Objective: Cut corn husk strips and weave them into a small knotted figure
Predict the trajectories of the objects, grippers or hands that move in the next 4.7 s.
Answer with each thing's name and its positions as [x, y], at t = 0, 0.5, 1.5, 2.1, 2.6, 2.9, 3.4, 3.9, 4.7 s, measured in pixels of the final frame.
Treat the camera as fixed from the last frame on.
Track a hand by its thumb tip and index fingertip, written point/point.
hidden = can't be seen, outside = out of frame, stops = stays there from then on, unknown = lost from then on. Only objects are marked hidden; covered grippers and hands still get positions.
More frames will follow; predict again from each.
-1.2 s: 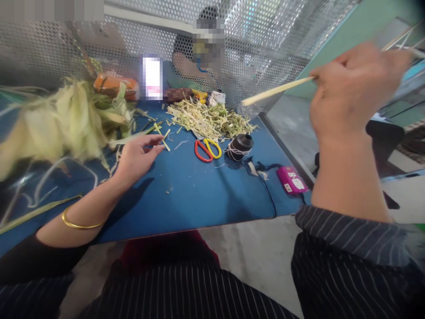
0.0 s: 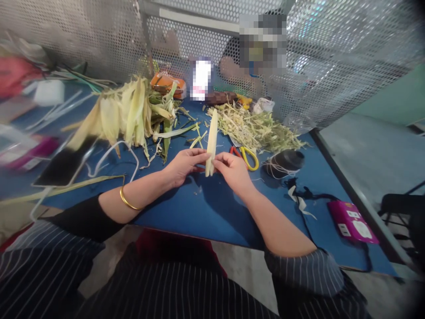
pale corn husk: [212, 143] [206, 148] [206, 152] [201, 152] [204, 149] [202, 142] [207, 139] [209, 136] [214, 143]
left hand: [212, 158]/[212, 158] [211, 158]/[211, 156] [209, 154]/[205, 152] [200, 145]/[198, 141] [205, 146]/[204, 145] [210, 161]/[208, 154] [213, 163]/[213, 151] unknown
right hand: [211, 161]/[212, 165] [213, 160]/[214, 164] [206, 169]/[212, 170] [206, 170]/[212, 170] [210, 163]/[215, 165] [210, 165]/[213, 162] [212, 166]/[216, 162] [209, 164]/[214, 163] [212, 166]/[211, 161]

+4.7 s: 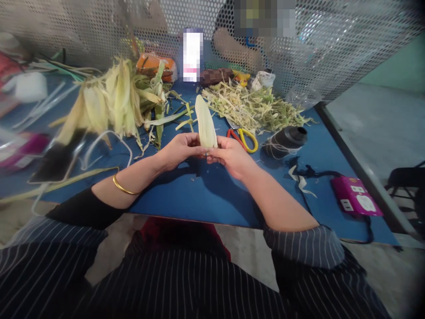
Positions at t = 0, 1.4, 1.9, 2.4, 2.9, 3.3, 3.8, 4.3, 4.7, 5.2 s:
pale corn husk: [206, 125] [210, 138] [207, 143] [206, 144] [207, 142] [196, 139] [192, 135] [198, 142] [183, 130] [200, 134]
torn corn husk piece: hidden hidden hidden hidden hidden hidden [341, 119] [303, 154] [295, 163] [295, 163]
left hand: [211, 151]/[213, 145] [207, 146]/[204, 148] [208, 144]/[203, 149] [206, 146]/[202, 152] [207, 139]/[203, 143] [198, 134]/[194, 139] [197, 135]/[192, 139] [205, 141]/[201, 142] [200, 135]/[196, 136] [191, 125]/[193, 127]
right hand: [206, 150]/[206, 146] [209, 143]/[209, 144] [208, 147]/[208, 150] [209, 149]/[216, 156] [212, 140]/[210, 142] [220, 133]/[214, 140] [350, 119]/[333, 127] [319, 142]/[325, 137] [199, 149]/[204, 151] [218, 137]/[222, 140]

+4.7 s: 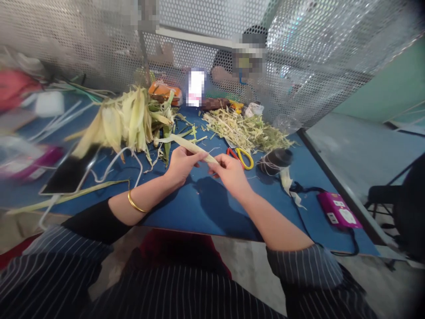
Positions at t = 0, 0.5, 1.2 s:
pale corn husk: [193, 149] [207, 152] [216, 161]
left hand: [208, 154]/[203, 154] [200, 145]/[201, 146] [216, 162]/[217, 157]
right hand: [207, 165]/[210, 167] [222, 156]/[225, 158] [225, 158]/[222, 162]

